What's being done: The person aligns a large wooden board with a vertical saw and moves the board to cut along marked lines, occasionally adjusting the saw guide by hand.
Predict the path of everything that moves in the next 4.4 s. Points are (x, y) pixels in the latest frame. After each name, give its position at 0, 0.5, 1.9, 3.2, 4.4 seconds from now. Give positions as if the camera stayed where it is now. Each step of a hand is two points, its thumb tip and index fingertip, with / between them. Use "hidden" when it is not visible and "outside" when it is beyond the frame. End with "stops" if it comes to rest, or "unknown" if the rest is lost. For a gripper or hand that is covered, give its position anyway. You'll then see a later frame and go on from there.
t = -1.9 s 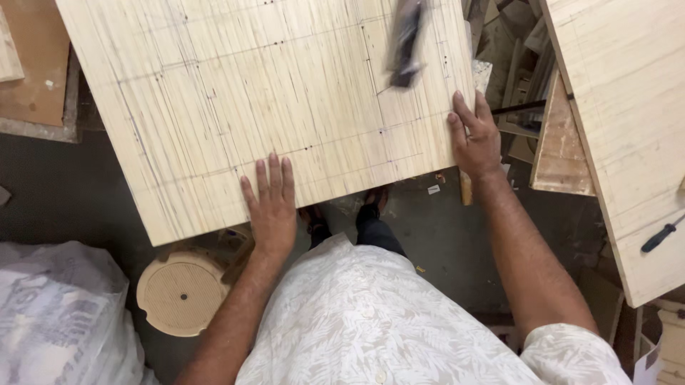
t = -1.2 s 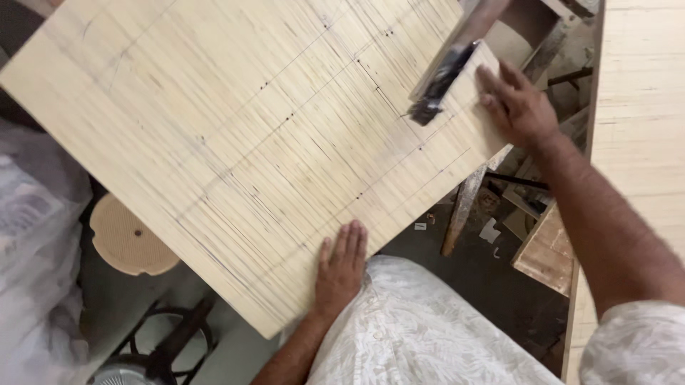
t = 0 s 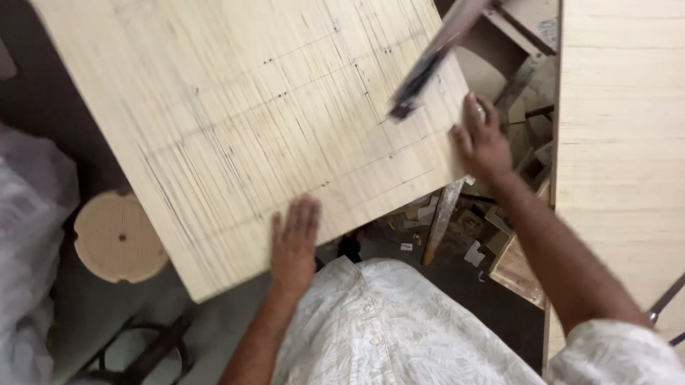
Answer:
large plywood board with marked lines: (262, 96) (322, 36) (418, 99) (405, 104) (404, 105)
saw arm with black blade clamp: (417, 83) (417, 83) (417, 83) (407, 130) (413, 128)
left hand: (297, 239)/(315, 200) (251, 131)/(269, 96) (300, 169)/(295, 126) (297, 183)/(304, 150) (296, 182)/(305, 152)
right hand: (452, 128)/(472, 93) (417, 178)/(451, 166) (414, 253)/(422, 251) (486, 131)/(439, 111) (479, 106)/(426, 100)

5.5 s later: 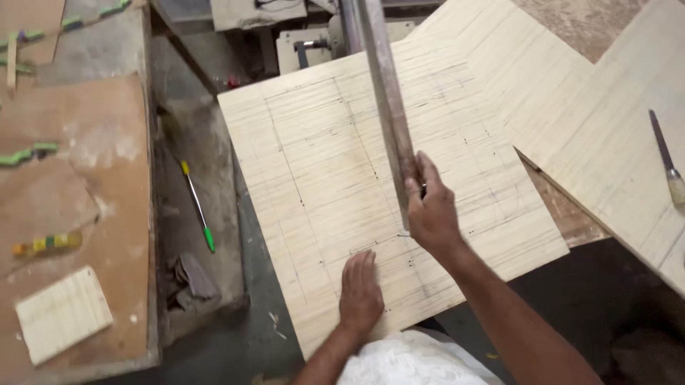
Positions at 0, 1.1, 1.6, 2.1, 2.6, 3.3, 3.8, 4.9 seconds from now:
large plywood board with marked lines: (385, 190) (377, 180) (377, 180) (384, 187) (394, 182) (393, 204) (382, 206) (389, 209)
saw arm with black blade clamp: (415, 190) (391, 188) (396, 178) stops
left hand: (372, 274)/(370, 250) (388, 223)/(393, 210) (297, 241)/(275, 223) (278, 229)/(281, 209) (254, 222)/(275, 210) (333, 260)/(340, 254) (340, 260)/(345, 255) (348, 258)/(351, 254)
right hand: (409, 175)/(419, 151) (370, 221)/(366, 197) (485, 247)/(482, 205) (468, 250)/(462, 239) (503, 253)/(490, 253) (518, 320)/(496, 314) (497, 324)/(473, 320) (507, 328)/(489, 316)

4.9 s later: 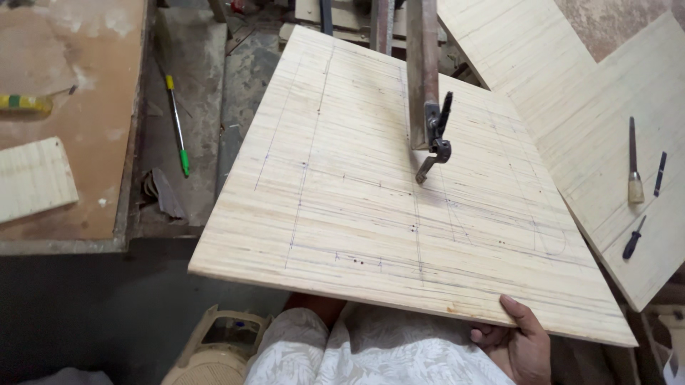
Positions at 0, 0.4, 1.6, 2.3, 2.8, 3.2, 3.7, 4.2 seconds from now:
large plywood board with marked lines: (396, 182) (398, 181) (394, 182) (386, 152) (387, 176) (406, 179) stops
saw arm with black blade clamp: (435, 128) (435, 128) (435, 128) (435, 128) (435, 128) (435, 128) (459, 137) (452, 140)
left hand: (351, 221)/(350, 219) (353, 226)/(352, 224) (375, 374)/(364, 372) (427, 138)/(424, 135) (416, 167)/(414, 147) (423, 177)/(420, 174) (425, 183)/(428, 180) (423, 179)/(424, 174)
right hand: (509, 299)/(488, 289) (508, 298)/(487, 289) (476, 339)/(453, 331) (468, 320)/(446, 310) (451, 329)/(441, 348) (507, 152)/(493, 148) (442, 108)/(463, 93) (440, 116)/(456, 109)

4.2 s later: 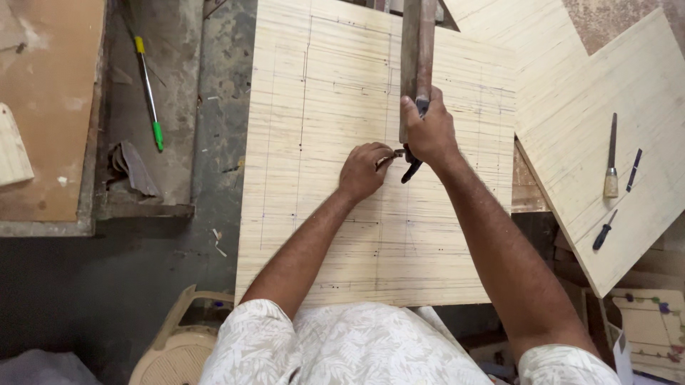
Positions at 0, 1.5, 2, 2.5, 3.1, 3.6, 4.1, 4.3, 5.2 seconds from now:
large plywood board with marked lines: (380, 155) (380, 155) (380, 155) (395, 151) (389, 140) (393, 152) (394, 164) (396, 166) (395, 174)
saw arm with black blade clamp: (417, 126) (443, 133) stops
left hand: (392, 161)/(393, 156) (224, 266)/(213, 258) (228, 329)/(215, 323) (274, 245)/(262, 253) (270, 259)/(258, 267) (273, 260)/(263, 273) stops
right hand: (407, 101)/(426, 92) (519, 207)/(519, 209) (498, 224)/(488, 227) (533, 251)/(514, 262) (531, 243)/(520, 253) (538, 243)/(524, 252) (539, 252)/(524, 259) (538, 258)/(524, 265) (540, 267)/(525, 273)

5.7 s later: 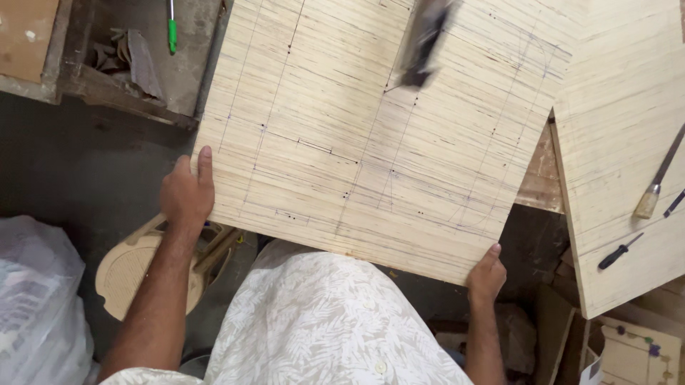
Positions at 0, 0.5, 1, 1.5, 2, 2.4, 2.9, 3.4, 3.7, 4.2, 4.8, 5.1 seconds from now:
left hand: (207, 152)/(199, 171) (210, 146)/(200, 167) (209, 156)/(206, 175) (207, 153)/(204, 175) (207, 153)/(203, 177) (205, 151)/(203, 175) (206, 147)/(203, 173) (206, 143)/(201, 172) stops
right hand: (497, 244)/(481, 249) (501, 241)/(485, 245) (510, 235)/(491, 242) (507, 235)/(490, 241) (507, 233)/(489, 240) (508, 231)/(491, 237) stops

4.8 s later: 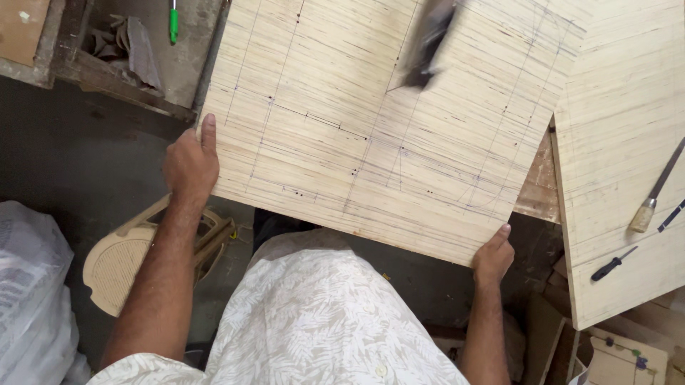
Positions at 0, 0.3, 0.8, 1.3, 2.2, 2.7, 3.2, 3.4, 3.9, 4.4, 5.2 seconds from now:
large plywood board with marked lines: (391, 92) (391, 91) (393, 89) (399, 79) (397, 82) (390, 85) (388, 80) (389, 80) (390, 78) (395, 73) (393, 71)
left hand: (211, 118)/(205, 145) (211, 117)/(205, 147) (212, 111)/(206, 141) (216, 106)/(213, 134) (214, 98)/(210, 130) (213, 92)/(206, 122) (215, 84)/(208, 119) (216, 83)/(208, 116) (215, 78)/(208, 112) (217, 76)/(209, 108) (216, 70)/(211, 105)
right hand: (507, 224)/(487, 231) (508, 222)/(487, 229) (510, 219)/(490, 227) (525, 201)/(506, 210) (520, 201)/(502, 209) (516, 203)/(498, 211) (516, 204)/(494, 212) (517, 202)/(496, 209) (519, 198)/(499, 206) (524, 189)/(505, 198) (526, 187)/(506, 195)

